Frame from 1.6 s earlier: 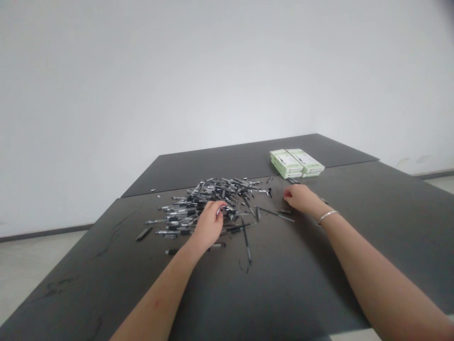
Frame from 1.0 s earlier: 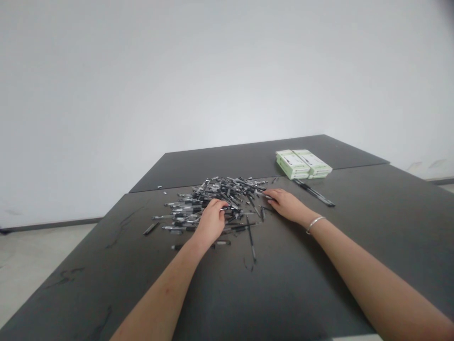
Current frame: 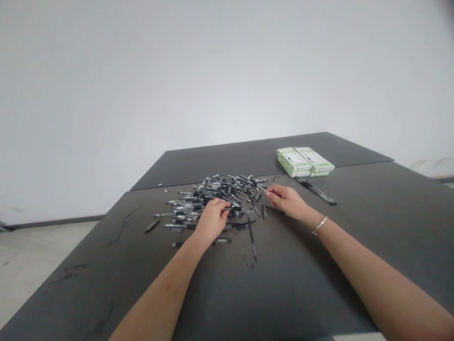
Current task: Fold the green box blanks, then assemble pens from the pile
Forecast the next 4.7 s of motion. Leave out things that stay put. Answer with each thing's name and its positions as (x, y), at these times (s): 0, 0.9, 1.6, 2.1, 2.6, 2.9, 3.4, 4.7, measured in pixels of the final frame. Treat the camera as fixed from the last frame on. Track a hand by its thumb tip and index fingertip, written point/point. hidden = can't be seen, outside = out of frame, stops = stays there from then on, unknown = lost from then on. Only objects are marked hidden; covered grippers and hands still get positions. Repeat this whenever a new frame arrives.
clear pen barrel with black grip: (227, 207) (232, 206) (232, 205) (230, 201) (228, 197) (234, 201) stops
thin ink refill: (253, 238) (253, 238) (246, 247) (240, 242) (248, 219) (260, 220) (264, 213) (281, 221)
left hand: (227, 211)/(232, 207) (225, 194)/(229, 200) (228, 195)/(231, 203) (231, 197)/(233, 199) (229, 199)/(233, 197) (236, 207)/(241, 204) (237, 207)/(243, 203) (233, 206)/(241, 199)
right hand: (267, 194)/(268, 200) (252, 221)/(246, 224) (250, 240)/(254, 241) (252, 241)/(250, 241) (260, 228)/(257, 232) (255, 219)/(243, 206) (259, 209)/(250, 198) (265, 214)/(252, 204)

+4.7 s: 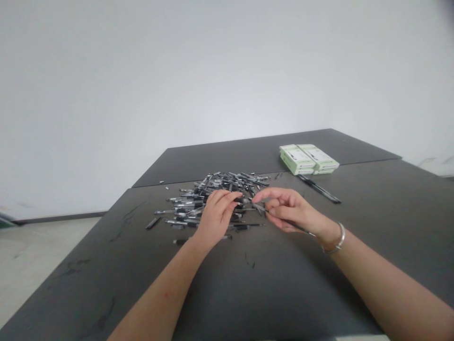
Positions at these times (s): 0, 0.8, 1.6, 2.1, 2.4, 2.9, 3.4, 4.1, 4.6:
clear pen barrel with black grip: (238, 200) (245, 207) (238, 198) (234, 195) (233, 196) (230, 195) (231, 195) (232, 196) (238, 199)
left hand: (234, 203)/(242, 196) (242, 211)/(249, 205) (237, 206)/(241, 197) (233, 202)/(235, 193) (232, 202)/(235, 193) (231, 201)/(233, 192) (231, 201)/(234, 192) (231, 201)/(235, 192) (237, 205)/(242, 197)
right hand: (268, 213)/(254, 202) (261, 211)/(252, 203) (285, 175)/(282, 179) (283, 191)/(277, 189) (273, 188)/(268, 187) (263, 187)/(258, 188) (250, 198)/(249, 197) (246, 199)/(245, 200) (253, 195)/(254, 195)

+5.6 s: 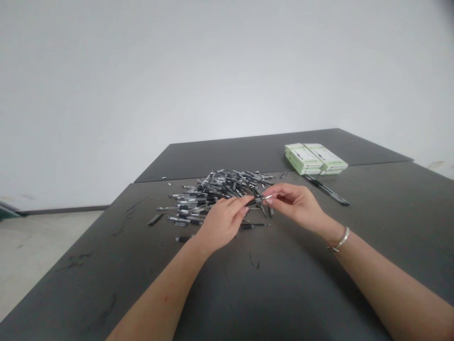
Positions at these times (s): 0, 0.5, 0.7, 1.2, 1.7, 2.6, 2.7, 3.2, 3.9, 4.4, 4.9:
clear pen barrel with black grip: (251, 201) (252, 203) (252, 204) (253, 206) (252, 207) (252, 206) (252, 206) (253, 207) (258, 186) (270, 170) (270, 171)
small silver pen tip: (268, 197) (266, 200) (265, 202) (261, 204) (259, 205) (259, 205) (259, 205) hidden hidden hidden hidden
left hand: (247, 209)/(254, 199) (248, 210)/(254, 200) (248, 211)/(254, 201) (248, 212)/(255, 203) (248, 212)/(255, 204) (246, 211)/(253, 204) (246, 211)/(252, 204) (247, 212)/(253, 205) (240, 200)/(240, 187) (260, 209)/(267, 208) (262, 207)/(266, 207)
right hand: (268, 202)/(264, 197) (266, 203)/(262, 200) (265, 205)/(260, 203) (263, 204)/(267, 213) (263, 205)/(268, 215) (262, 206)/(265, 214) (263, 207)/(264, 212) (260, 207)/(266, 215) (275, 187)/(274, 193) (289, 172)/(286, 181) (289, 172)/(286, 181)

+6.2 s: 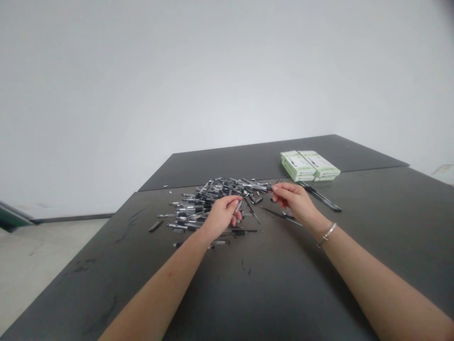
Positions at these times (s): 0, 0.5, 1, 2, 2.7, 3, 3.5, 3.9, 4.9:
clear pen barrel with black grip: (258, 187) (247, 195) (246, 199) (262, 195) (266, 229) (267, 229) (267, 230) (258, 224) (262, 230)
clear pen cap with black clip: (238, 206) (224, 204) (223, 203) (231, 203) (234, 207) (234, 207) (240, 212) (238, 210) (242, 211)
left hand: (241, 201)/(244, 201) (227, 200)/(229, 198) (224, 198)/(223, 197) (229, 203)/(231, 201) (233, 206)/(237, 205) (232, 206)/(237, 205) (238, 210)/(243, 206) (235, 208)/(241, 201) (238, 206)/(240, 198)
right hand: (272, 189)/(272, 194) (266, 195)/(267, 201) (266, 197)/(266, 203) (274, 184)/(273, 189) (248, 215)/(252, 225) (249, 215)/(253, 225) (250, 218)/(249, 223) (250, 219)/(249, 213) (246, 215)/(249, 220)

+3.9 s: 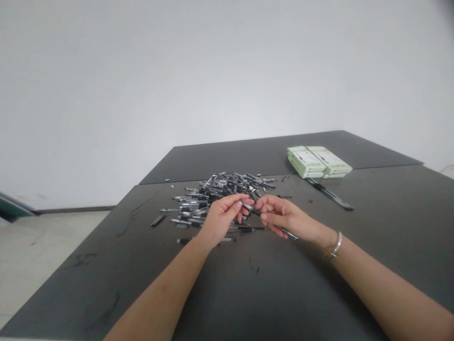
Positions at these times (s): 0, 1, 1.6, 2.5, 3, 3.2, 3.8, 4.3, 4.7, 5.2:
clear pen barrel with black grip: (273, 223) (278, 229) (311, 183) (308, 186) (325, 198) stops
thin ink refill: (260, 208) (260, 208) (260, 208) (260, 208) (260, 208) (260, 208) (262, 213) (263, 217) (268, 220) (270, 212)
left hand: (244, 204)/(249, 197) (247, 202)/(248, 194) (240, 208)/(245, 202) (234, 206)/(242, 203) (234, 209)/(243, 208) (235, 209)/(242, 209) (232, 210)/(239, 201) (232, 208)/(241, 200) (233, 209)/(240, 208) (233, 211)/(242, 209)
right hand: (261, 216)/(258, 210) (255, 212)/(258, 217) (312, 188)/(312, 188) (316, 190)/(314, 192) (299, 194)/(297, 196) (277, 195)/(275, 198) (258, 200)/(259, 202) (257, 204)/(261, 208) (263, 211)/(263, 216) (266, 211)/(261, 201)

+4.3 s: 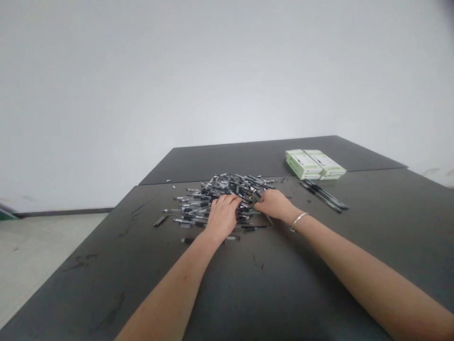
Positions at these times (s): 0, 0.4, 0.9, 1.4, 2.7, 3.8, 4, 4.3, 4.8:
thin ink refill: (267, 215) (272, 217) (273, 210) (274, 207) (279, 210) (276, 193) (275, 192) (275, 191) (277, 185)
clear pen barrel with black grip: hidden hidden (241, 207) (249, 201) (255, 221) (229, 194) stops
left hand: (234, 208)/(244, 201) (235, 208)/(243, 208) (236, 210)/(245, 209) (246, 207)/(252, 202) (261, 213)/(261, 218) (233, 191)/(233, 194) (231, 191)/(232, 193) stops
right hand: (258, 204)/(262, 208) (265, 211)/(265, 215) (268, 210)/(263, 200) (266, 202)/(259, 201) (267, 201)/(260, 194) (283, 185)/(278, 190) (287, 182)/(281, 187) (287, 182)/(281, 187) (290, 180)/(283, 184)

